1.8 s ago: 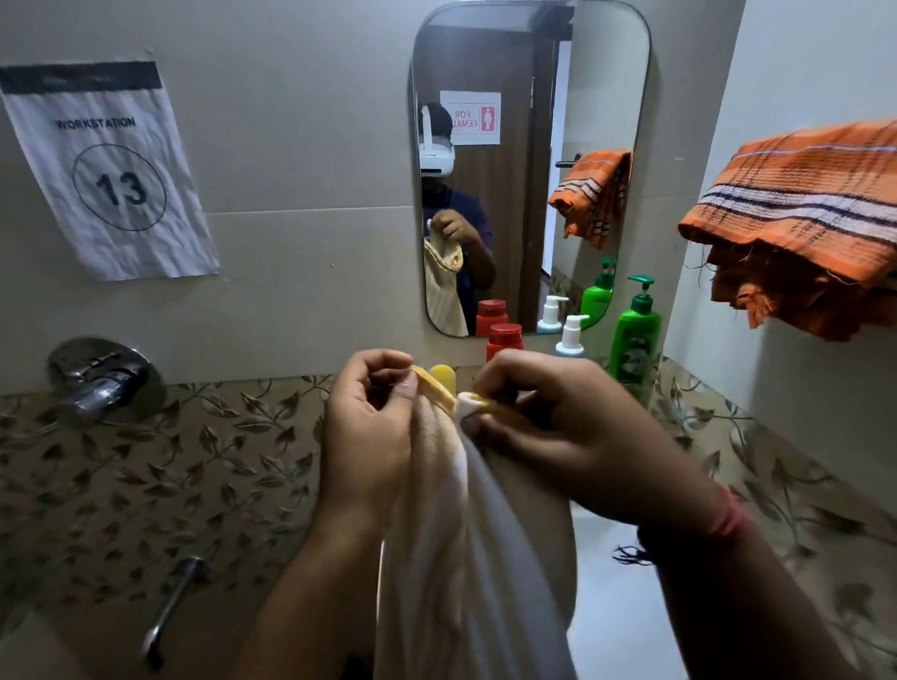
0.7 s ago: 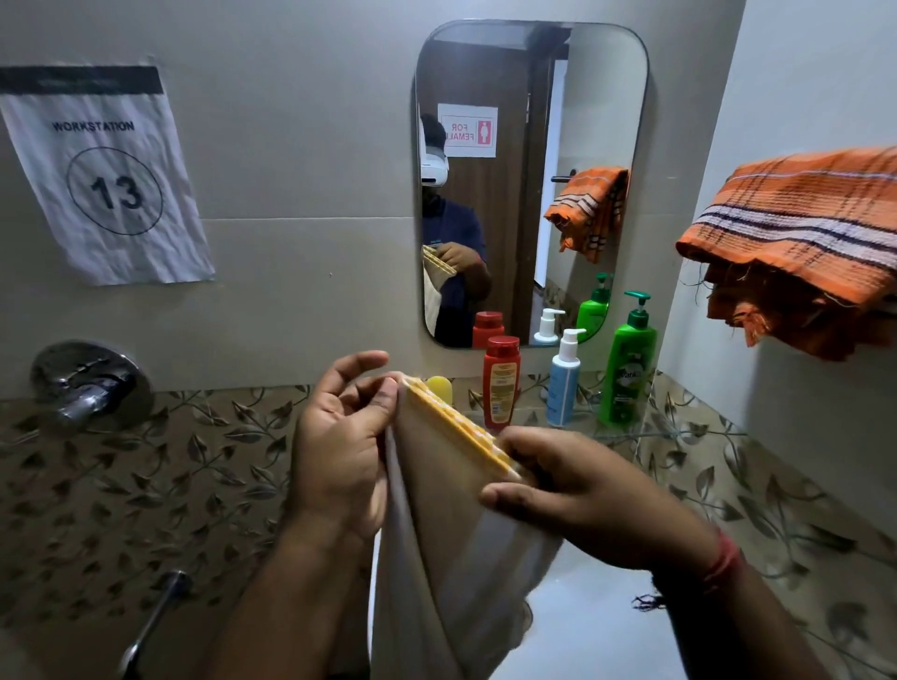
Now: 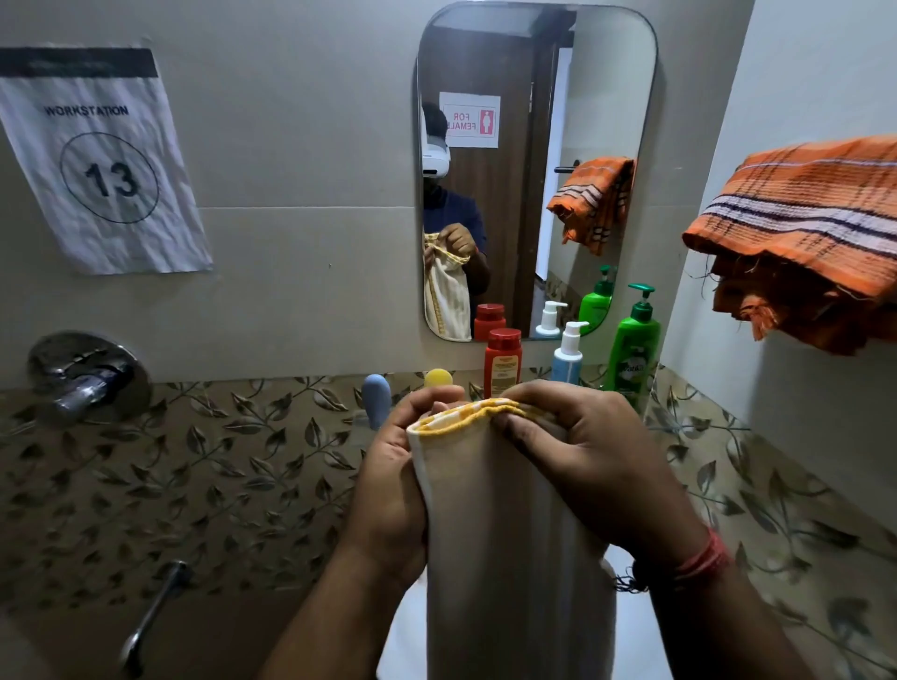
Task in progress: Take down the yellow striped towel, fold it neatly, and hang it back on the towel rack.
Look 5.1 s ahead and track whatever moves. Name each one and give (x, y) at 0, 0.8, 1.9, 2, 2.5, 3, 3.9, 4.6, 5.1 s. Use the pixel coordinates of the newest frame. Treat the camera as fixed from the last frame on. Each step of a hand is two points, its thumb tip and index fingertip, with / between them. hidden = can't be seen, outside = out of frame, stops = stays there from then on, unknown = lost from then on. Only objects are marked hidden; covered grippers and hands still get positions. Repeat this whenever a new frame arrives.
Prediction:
yellow striped towel: (512, 547) (487, 549) (495, 560) (495, 563) (470, 566) (466, 612) (542, 592) (529, 636) (507, 627)
left hand: (447, 412)/(461, 394) (447, 417)/(446, 397) (450, 420)/(445, 386) (443, 419)/(441, 387) (409, 411)/(406, 381) (388, 404)/(381, 377) (491, 488)/(484, 469) (477, 526)/(456, 446) (462, 483)/(461, 459)
right hand: (502, 417)/(489, 409) (481, 445)/(467, 427) (504, 417)/(515, 426) (503, 428)/(513, 430) (529, 481)/(535, 462) (555, 498)/(568, 497) (653, 385)/(652, 326) (593, 514)/(572, 466) (567, 485)/(544, 446)

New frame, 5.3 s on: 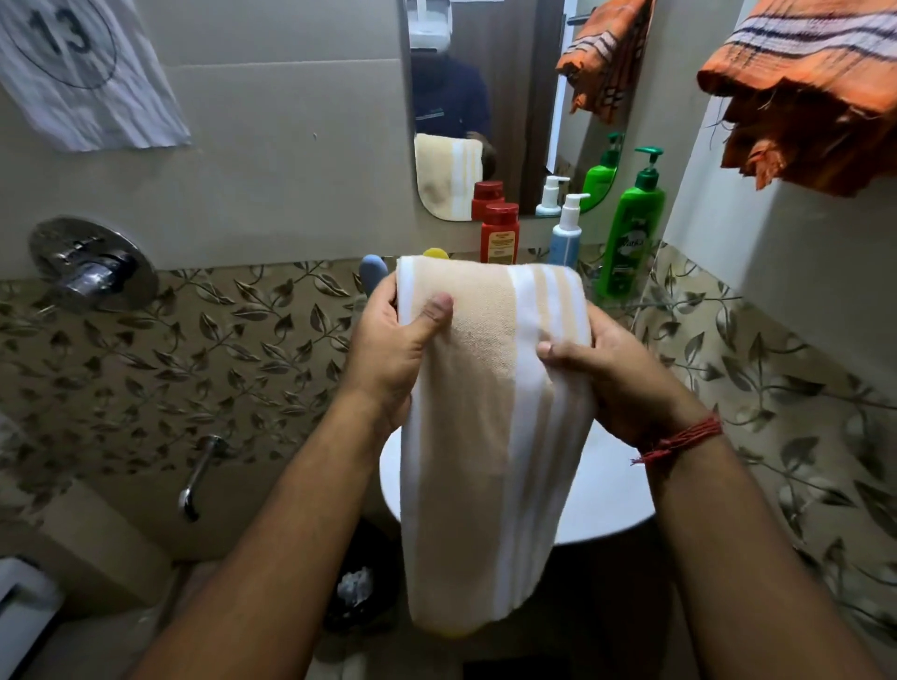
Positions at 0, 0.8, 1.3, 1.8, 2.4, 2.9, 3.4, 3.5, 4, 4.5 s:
yellow striped towel: (488, 435) (505, 437) (522, 333) (832, 183) outside outside outside outside outside outside
left hand: (447, 297)/(441, 274) (468, 308)/(445, 261) (491, 227)/(489, 186) outside outside outside outside outside outside outside
right hand: (534, 349)/(531, 302) (562, 310)/(582, 261) (598, 240)/(613, 211) outside unknown

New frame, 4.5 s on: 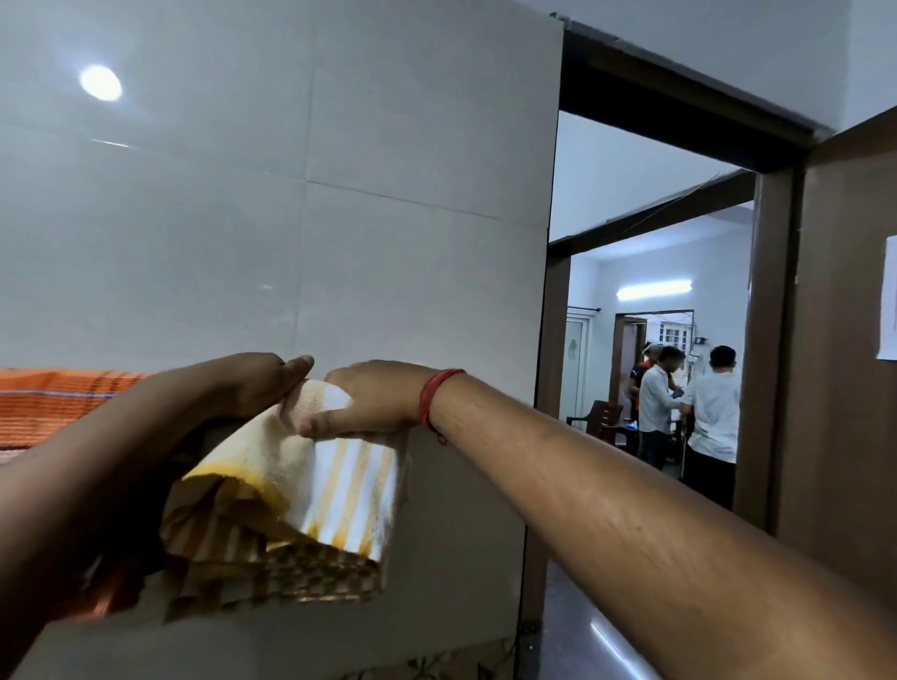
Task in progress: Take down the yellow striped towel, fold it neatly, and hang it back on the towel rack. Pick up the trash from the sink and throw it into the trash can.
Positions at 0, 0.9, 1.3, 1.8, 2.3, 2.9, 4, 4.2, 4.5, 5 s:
yellow striped towel: (287, 498) (304, 491) (306, 482) (308, 470) (315, 489) (325, 453) (255, 473) (255, 473) hidden hidden
left hand: (301, 359)/(274, 396) (298, 364)/(271, 368) (269, 382)/(253, 379) (207, 380)/(220, 363) (311, 445)/(285, 385) (287, 521)/(276, 433) outside unknown
right hand: (296, 422)/(329, 420) (303, 434)/(326, 399) (299, 433)/(323, 403) (319, 447)/(334, 398) (298, 458)/(314, 394) (357, 490)/(386, 476) outside outside unknown

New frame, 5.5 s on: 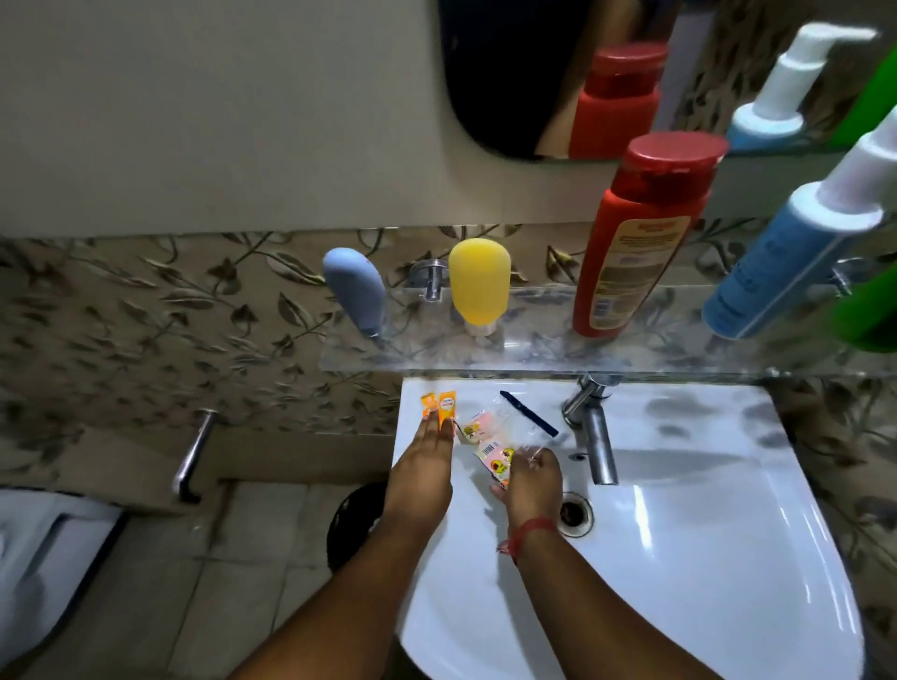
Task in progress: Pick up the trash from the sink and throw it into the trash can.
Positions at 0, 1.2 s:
clear plastic wrapper with pink and yellow label: (493, 447) (313, 560)
left hand: (426, 460)/(446, 406) (302, 570)/(315, 564)
right hand: (521, 459)/(515, 456) (314, 587)/(315, 574)

